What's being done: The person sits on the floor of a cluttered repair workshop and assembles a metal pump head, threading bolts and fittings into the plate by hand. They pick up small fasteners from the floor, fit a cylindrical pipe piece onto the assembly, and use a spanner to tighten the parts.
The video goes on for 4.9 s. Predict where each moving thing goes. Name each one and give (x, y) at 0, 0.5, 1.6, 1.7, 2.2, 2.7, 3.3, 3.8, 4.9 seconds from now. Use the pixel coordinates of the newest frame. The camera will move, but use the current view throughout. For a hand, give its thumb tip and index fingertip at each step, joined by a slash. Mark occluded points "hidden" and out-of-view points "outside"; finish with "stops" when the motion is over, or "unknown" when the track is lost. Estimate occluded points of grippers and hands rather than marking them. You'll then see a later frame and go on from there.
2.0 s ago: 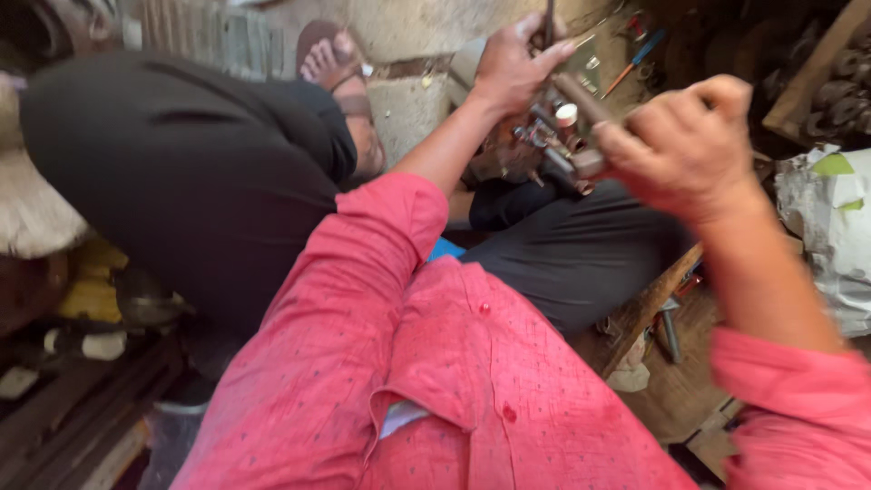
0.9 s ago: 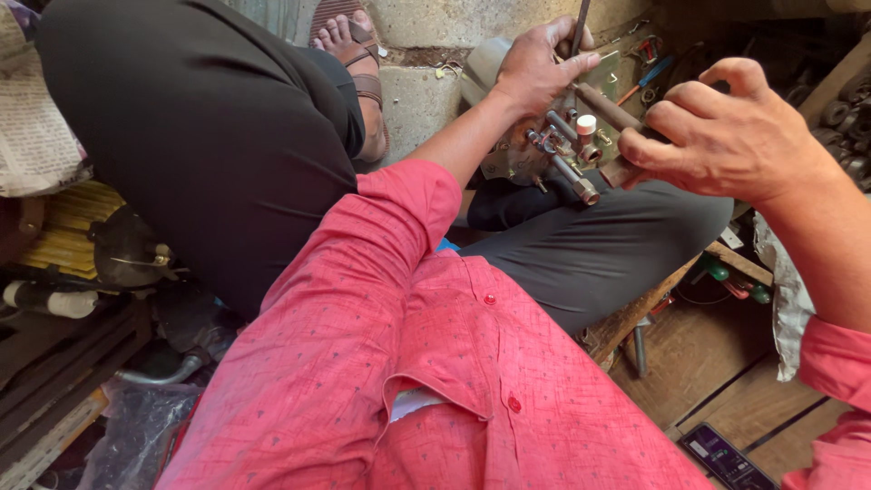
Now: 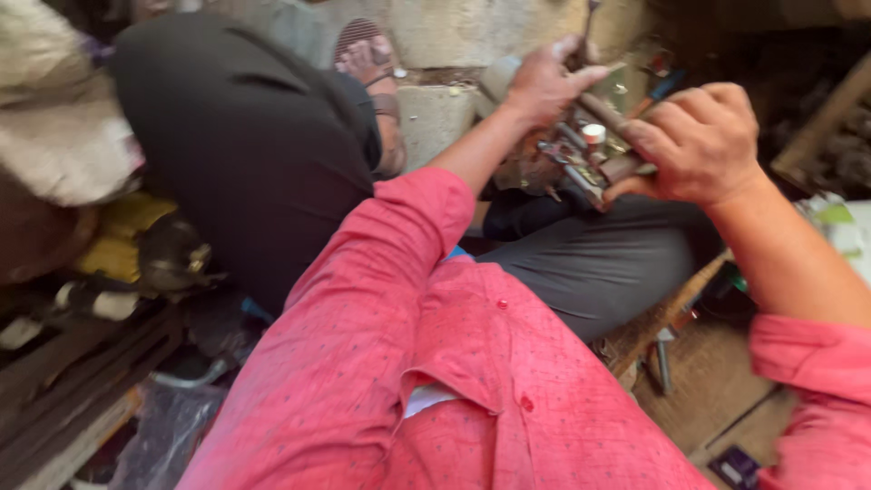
T-shaped tubular socket wrench: (612, 122) (615, 125) (616, 120) (622, 115) (625, 121) (635, 126) (649, 127) (689, 103) (610, 126)
dark open-ended spanner: (587, 30) (580, 49) (532, 19) (532, 23) (519, 24) (506, 54) (530, 44) (532, 46) (543, 37)
metal pump head assembly: (558, 150) (551, 153) (539, 129) (542, 123) (539, 122) (553, 133) (570, 125) (570, 133) (574, 135)
left hand: (605, 73)/(590, 63) (603, 78)/(588, 64) (551, 26)/(541, 17) (551, 34)/(541, 24) (540, 43)/(527, 48) (536, 60)/(534, 63) (563, 52)/(542, 70) (563, 56)/(550, 78) (574, 36)/(556, 66)
right hand: (599, 192)/(630, 130) (588, 175)/(647, 125) (582, 133)/(644, 110) (588, 129)/(651, 106) (591, 134)/(653, 109) (599, 134)/(662, 122) (630, 152)/(655, 114) (681, 155)/(705, 117) (650, 158)/(608, 139)

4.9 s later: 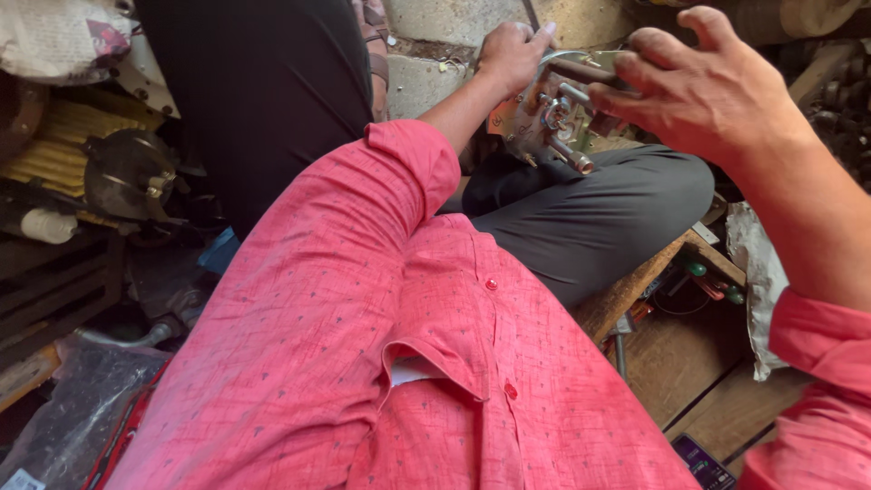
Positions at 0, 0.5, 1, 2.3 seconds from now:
T-shaped tubular socket wrench: (599, 76) (593, 87) (593, 88) (605, 95)
dark open-ended spanner: (532, 16) (531, 31) (525, 37) (545, 40)
left hand: (561, 17)/(542, 48) (557, 31)/(531, 61) (551, 38)/(532, 72) (569, 32)/(561, 44)
right hand: (633, 109)/(596, 90) (631, 117)/(590, 106) (595, 144)/(611, 100) (626, 136)/(614, 131)

